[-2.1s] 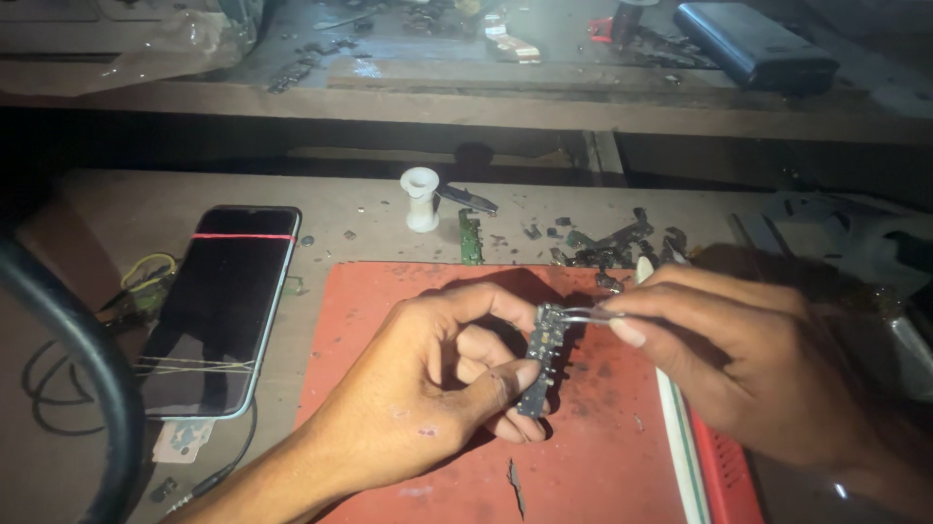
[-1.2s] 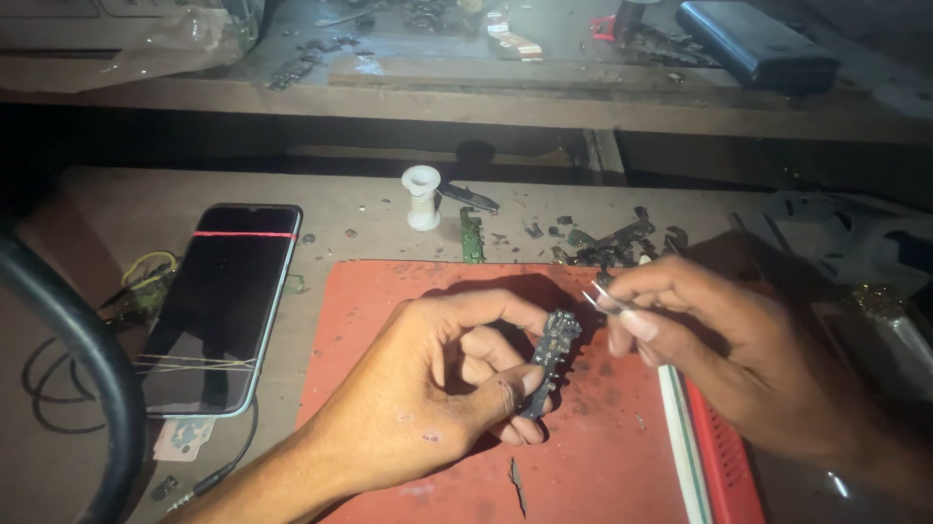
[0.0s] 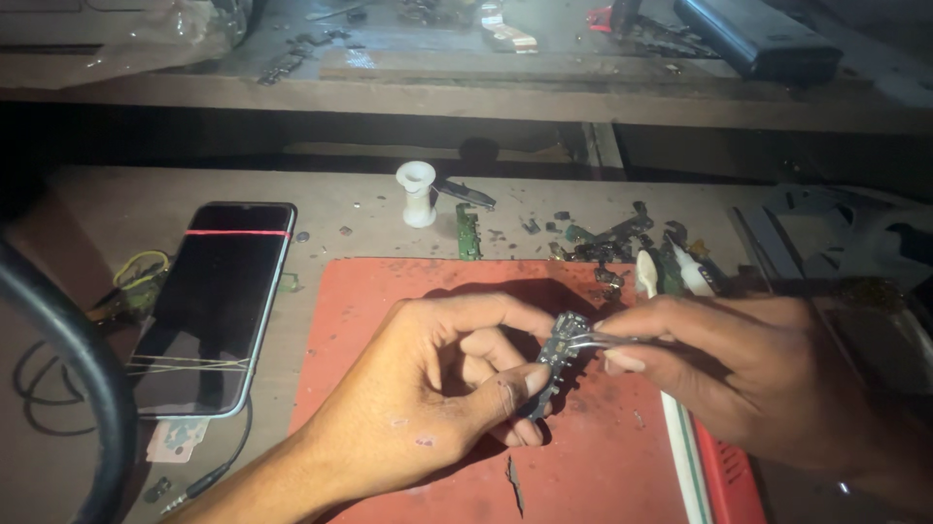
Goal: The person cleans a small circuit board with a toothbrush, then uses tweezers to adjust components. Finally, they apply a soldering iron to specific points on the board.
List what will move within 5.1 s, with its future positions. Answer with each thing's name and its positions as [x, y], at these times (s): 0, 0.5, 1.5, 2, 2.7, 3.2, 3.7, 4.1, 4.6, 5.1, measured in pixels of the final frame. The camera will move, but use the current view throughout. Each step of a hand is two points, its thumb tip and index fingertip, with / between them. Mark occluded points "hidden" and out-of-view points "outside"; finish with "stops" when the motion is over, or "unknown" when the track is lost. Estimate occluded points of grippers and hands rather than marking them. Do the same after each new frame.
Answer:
curved metal tweezers: [646, 342] [650, 340] [648, 342] [641, 339] [660, 329] [668, 322] [666, 366] [651, 391] stops
left hand: [530, 385]/[566, 356] [537, 390]/[571, 364] [541, 384]/[561, 376] [545, 382]/[569, 368] [551, 379]/[565, 373] [541, 380]/[555, 366] [534, 378]/[550, 356] [536, 378]/[555, 355] [544, 382]/[560, 372] [548, 380]/[560, 374]
right hand: [630, 364]/[612, 326] [625, 364]/[618, 322] [614, 362]/[604, 314] [619, 361]/[595, 310] [634, 343]/[612, 302] [639, 331]/[621, 284] [641, 298]/[637, 275] [872, 143]/[857, 221] outside outside

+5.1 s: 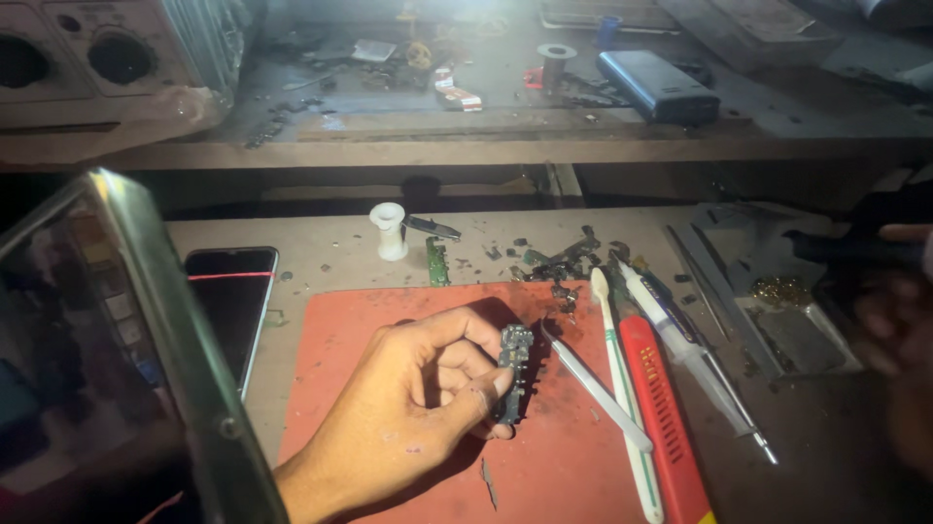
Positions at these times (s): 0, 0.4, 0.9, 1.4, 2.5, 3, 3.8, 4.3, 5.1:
small dark circuit board: [513, 374] [511, 377] [502, 360] [494, 353] [488, 353] stops
blue-handled soldering iron: [882, 253] [890, 234] hidden [708, 189] [633, 268] [609, 285] [625, 291] [618, 303] [597, 305]
left hand: [499, 389]/[509, 382] [485, 397]/[508, 380] [491, 363]/[500, 352] [484, 351]/[498, 356] [476, 359]/[494, 346] [487, 360]/[497, 367] [479, 358]/[492, 373] [481, 364]/[495, 372] [473, 382]/[483, 382]
right hand: [901, 265]/[882, 288] [910, 221]/[880, 249] [791, 136]/[757, 180] [701, 200]/[646, 218] [643, 280]/[632, 279] [625, 286]/[620, 281] [620, 290]/[618, 292] [633, 287]/[624, 284] [649, 280]/[640, 279]

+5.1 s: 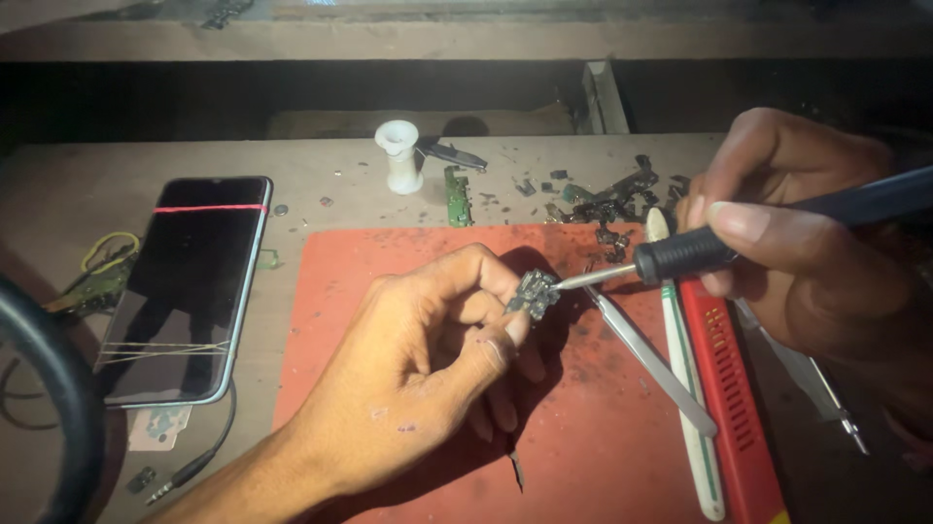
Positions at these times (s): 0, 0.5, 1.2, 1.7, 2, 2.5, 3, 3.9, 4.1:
blue-handled soldering iron: [787, 224] [791, 222] [778, 233] [776, 236] [779, 235] [789, 235] [774, 242] stops
left hand: [506, 336]/[519, 336] [502, 339]/[514, 337] [511, 325]/[516, 347] [518, 327]/[519, 358] [518, 331]/[523, 361] [523, 328]/[527, 359] [520, 331]/[529, 358] [521, 339]/[525, 366] [525, 336]/[532, 361]
right hand: [739, 218]/[724, 218] [739, 215]/[701, 223] [719, 231]/[693, 231] [707, 244]/[691, 245] [702, 241]/[697, 251] [737, 244]/[677, 252] [712, 246]/[672, 257] [727, 244]/[681, 256] [724, 241]/[676, 255]

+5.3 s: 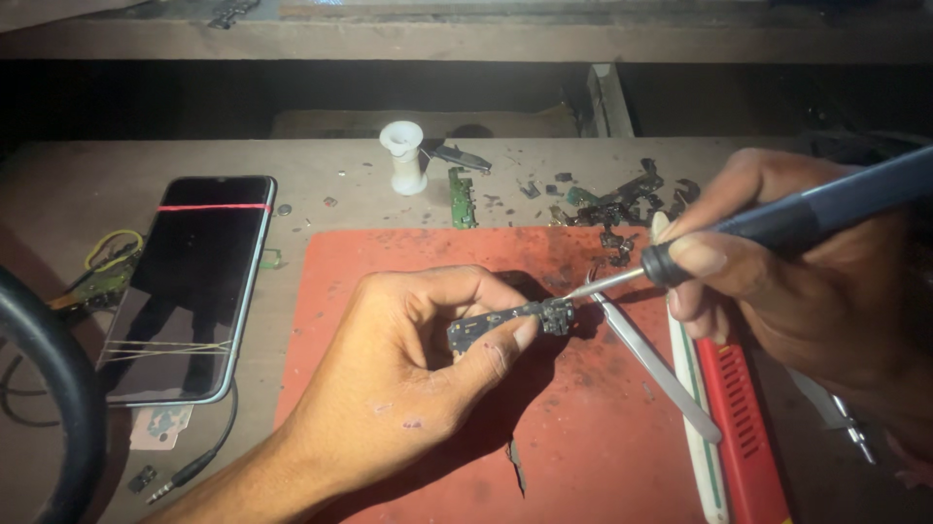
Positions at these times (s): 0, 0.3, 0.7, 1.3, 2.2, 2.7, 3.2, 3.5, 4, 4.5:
small dark circuit board: [510, 322] [510, 323] [509, 320] [509, 316] [509, 322] [508, 320] [508, 321] [507, 317] [525, 312] [524, 302]
blue-handled soldering iron: [787, 220] [778, 224] [775, 230] [789, 231] [788, 238] [788, 235] [788, 247] [794, 241] [808, 235] [805, 238]
left hand: [527, 338]/[550, 346] [526, 335]/[553, 344] [526, 330]/[536, 349] [520, 329]/[530, 351] [524, 334]/[528, 353] [520, 333]/[529, 351] [521, 335]/[530, 351] [521, 333]/[534, 346] [533, 332]/[550, 294] [528, 327]/[553, 283]
right hand: [690, 238]/[687, 252] [678, 247]/[682, 258] [667, 242]/[674, 261] [674, 240]/[689, 262] [661, 252]/[679, 268] [664, 252]/[681, 266] [661, 254]/[677, 269] [674, 249]/[686, 263] [691, 232]/[704, 252] [685, 238]/[697, 252]

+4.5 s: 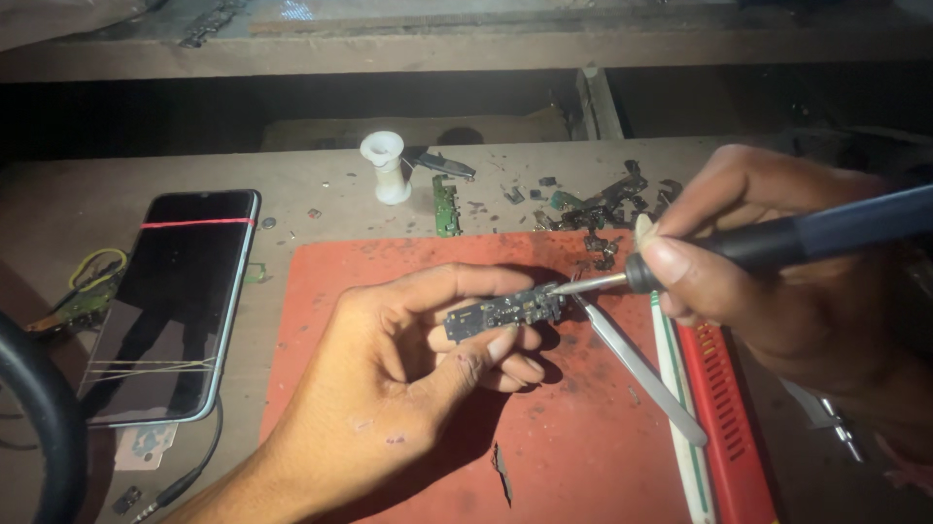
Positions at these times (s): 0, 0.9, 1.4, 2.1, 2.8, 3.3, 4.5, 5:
blue-handled soldering iron: [780, 242] [772, 243] [780, 246] [812, 253] [771, 268] [765, 269] stops
left hand: [509, 338]/[534, 293] [501, 330]/[526, 292] [502, 328]/[527, 295] [496, 318]/[502, 291] [490, 310]/[522, 247] [498, 316]/[529, 249] stops
right hand: [663, 244]/[676, 257] [660, 252]/[673, 257] [658, 256]/[674, 267] [686, 262]/[688, 261] [651, 290]/[644, 277] [644, 288]/[639, 278] [646, 294]/[640, 284] [651, 295]/[645, 283]

